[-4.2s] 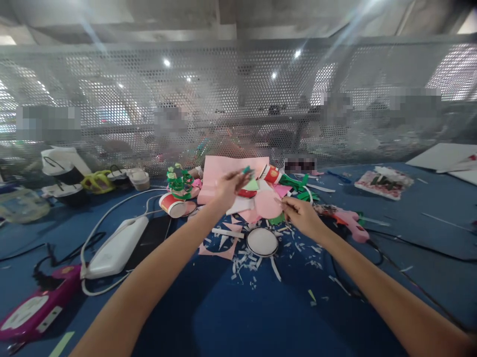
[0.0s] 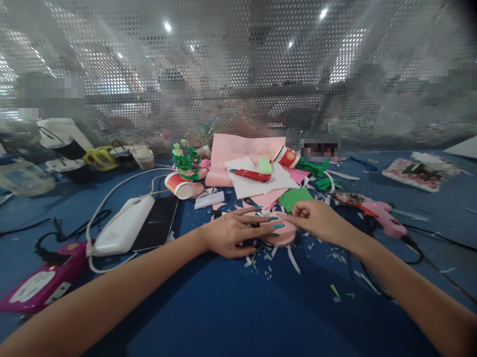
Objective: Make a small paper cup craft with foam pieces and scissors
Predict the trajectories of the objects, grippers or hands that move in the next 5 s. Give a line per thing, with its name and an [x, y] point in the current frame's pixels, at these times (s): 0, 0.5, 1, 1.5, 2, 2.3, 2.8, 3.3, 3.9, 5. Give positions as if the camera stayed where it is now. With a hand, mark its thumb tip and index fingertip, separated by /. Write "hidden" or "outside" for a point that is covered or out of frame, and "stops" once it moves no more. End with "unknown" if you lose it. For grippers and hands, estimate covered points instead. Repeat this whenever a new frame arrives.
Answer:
pink foam circle: [279, 229] [278, 229] [271, 224] [268, 221] [269, 217] [268, 219] [268, 220] [268, 219] [268, 219] [268, 214]
white round cup piece with black rim: [277, 237] [277, 237] [269, 228] [268, 220] [268, 216] hidden hidden hidden hidden hidden
left hand: [255, 249]/[281, 228] [265, 256]/[269, 201] [268, 253]/[261, 195] [265, 220]/[255, 194] [266, 215]/[261, 204] [268, 216]/[261, 208] [267, 216]/[263, 208] [264, 216]/[260, 209] [266, 223]/[260, 209] [265, 219]/[258, 199]
right hand: [281, 215]/[301, 224] [285, 207]/[296, 219] [283, 221]/[290, 210] [283, 212]/[287, 202] [272, 221]/[279, 216] [271, 220]/[290, 225] [271, 221]/[287, 226] [270, 220]/[278, 223] [270, 222]/[278, 222] [273, 211]/[275, 214]

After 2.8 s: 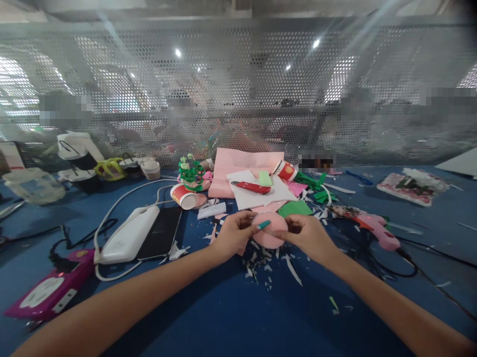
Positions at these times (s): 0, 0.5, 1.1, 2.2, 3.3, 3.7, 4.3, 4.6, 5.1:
pink foam circle: [269, 230] [269, 229] [269, 229] [269, 224] [268, 221] [267, 220] [268, 221] stops
left hand: [268, 226]/[264, 219] [265, 226]/[262, 219] [267, 233]/[261, 219] [266, 228]/[260, 210] [261, 217]/[260, 206] [261, 216]/[259, 205] [260, 215]/[260, 206] [269, 228]/[265, 208] [269, 227]/[265, 209]
right hand: [271, 231]/[287, 236] [271, 230]/[278, 234] [271, 232]/[279, 232] [274, 222]/[276, 224] [272, 223]/[281, 230] [270, 228]/[270, 221] [270, 227]/[272, 225] [278, 216]/[280, 226] [277, 218]/[281, 228]

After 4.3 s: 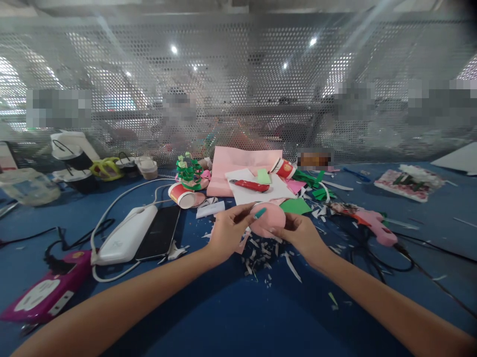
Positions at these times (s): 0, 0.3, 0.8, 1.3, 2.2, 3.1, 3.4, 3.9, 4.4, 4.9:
pink foam circle: [267, 219] [270, 219] [269, 220] [270, 220] [269, 220] [270, 227] [272, 223] [277, 217] [280, 214] [282, 213]
white round cup piece with black rim: hidden [268, 219] hidden hidden hidden [270, 225] [271, 222] [276, 216] [279, 213] [280, 211]
left hand: [259, 213]/[258, 204] [268, 226]/[264, 206] [268, 225]/[264, 207] [266, 223]/[264, 208] [267, 221]/[266, 213] [262, 222]/[259, 228] [266, 220]/[264, 220] [242, 193]/[237, 196] [246, 202]/[238, 207] [245, 204]/[238, 208]
right hand: [269, 225]/[271, 223] [277, 214]/[279, 224] [275, 215]/[280, 226] [275, 217]/[282, 229] [275, 216]/[279, 225] [273, 219]/[276, 227] [278, 213]/[280, 224] [284, 206]/[287, 219] [285, 207]/[291, 219] [287, 205]/[287, 214]

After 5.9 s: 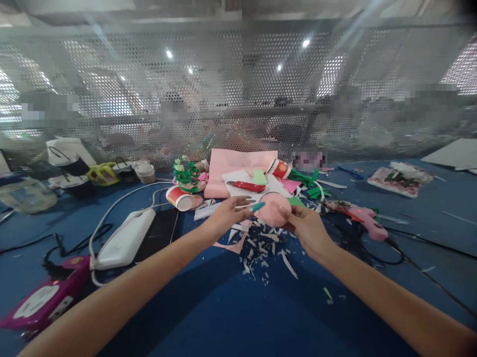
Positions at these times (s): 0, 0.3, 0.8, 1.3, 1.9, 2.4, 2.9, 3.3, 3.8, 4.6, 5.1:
pink foam circle: [274, 209] [267, 215] [265, 220] [266, 223] stops
white round cup piece with black rim: [274, 208] hidden hidden hidden [266, 223] hidden hidden hidden hidden hidden hidden
left hand: [256, 213]/[254, 200] [260, 220]/[255, 212] [263, 230]/[258, 216] [262, 231]/[256, 225] [258, 227]/[251, 232] [260, 225]/[247, 231] [264, 224]/[250, 230] [261, 221]/[253, 226] [263, 220]/[254, 227] [260, 228]/[250, 231] [262, 227]/[251, 231]
right hand: [276, 211]/[278, 211] [269, 217]/[274, 216] [270, 214]/[277, 223] [270, 214]/[283, 227] [268, 218]/[279, 228] [269, 216]/[278, 228] [269, 216]/[281, 229] [263, 226]/[275, 229] [263, 225]/[277, 228] [268, 217]/[277, 229] [266, 219]/[275, 229]

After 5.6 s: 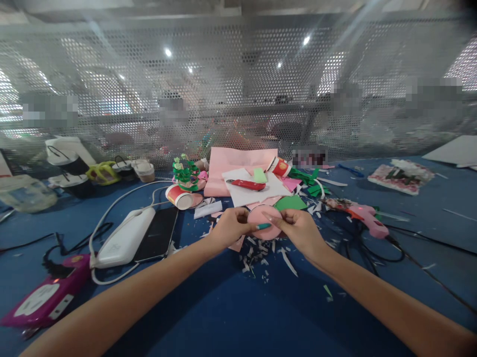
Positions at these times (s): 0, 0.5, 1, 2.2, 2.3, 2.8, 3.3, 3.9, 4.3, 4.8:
pink foam circle: [265, 222] [265, 222] [265, 223] [265, 218] [265, 218] [267, 217] [268, 218] [269, 209] [264, 218] [264, 220]
white round cup piece with black rim: hidden hidden hidden [263, 218] [263, 218] [263, 217] [264, 218] [268, 209] hidden hidden
left hand: [264, 227]/[253, 226] [265, 231]/[256, 224] [266, 231]/[254, 227] [266, 236]/[260, 226] [266, 234]/[259, 227] [261, 224]/[258, 223] [265, 233]/[260, 225] [257, 219]/[254, 221] [260, 223]/[258, 221] [260, 226]/[257, 219]
right hand: [268, 216]/[276, 228] [269, 213]/[273, 225] [269, 215]/[277, 229] [270, 213]/[274, 221] [269, 214]/[273, 221] [270, 210]/[271, 223] [268, 211]/[270, 226] [272, 212]/[273, 215] [270, 212]/[273, 220] [269, 214]/[274, 223]

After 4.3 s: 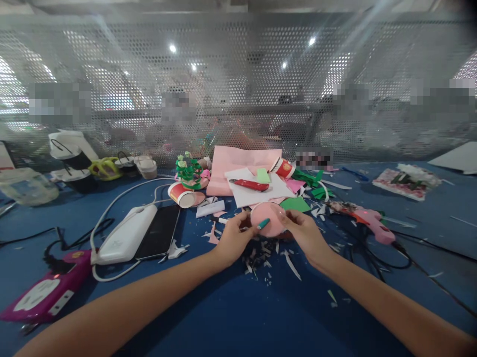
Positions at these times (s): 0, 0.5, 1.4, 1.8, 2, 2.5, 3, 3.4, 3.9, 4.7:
pink foam circle: [268, 219] [268, 221] [268, 224] [267, 225] [268, 225] [274, 232] [273, 232] [273, 234] [272, 225] [269, 229]
left hand: [265, 224]/[262, 222] [265, 227]/[261, 220] [261, 227]/[254, 233] [263, 226]/[256, 233] [265, 228]/[258, 231] [270, 234]/[265, 233] [268, 232]/[265, 232] [266, 230]/[263, 235] [270, 233]/[266, 222] [263, 232]/[260, 233]
right hand: [275, 213]/[278, 222] [274, 215]/[278, 224] [272, 219]/[276, 228] [273, 219]/[277, 230] [274, 219]/[277, 227] [273, 219]/[283, 232] [273, 220]/[274, 228] [273, 223]/[275, 231] [276, 214]/[284, 227] [270, 221]/[286, 231]

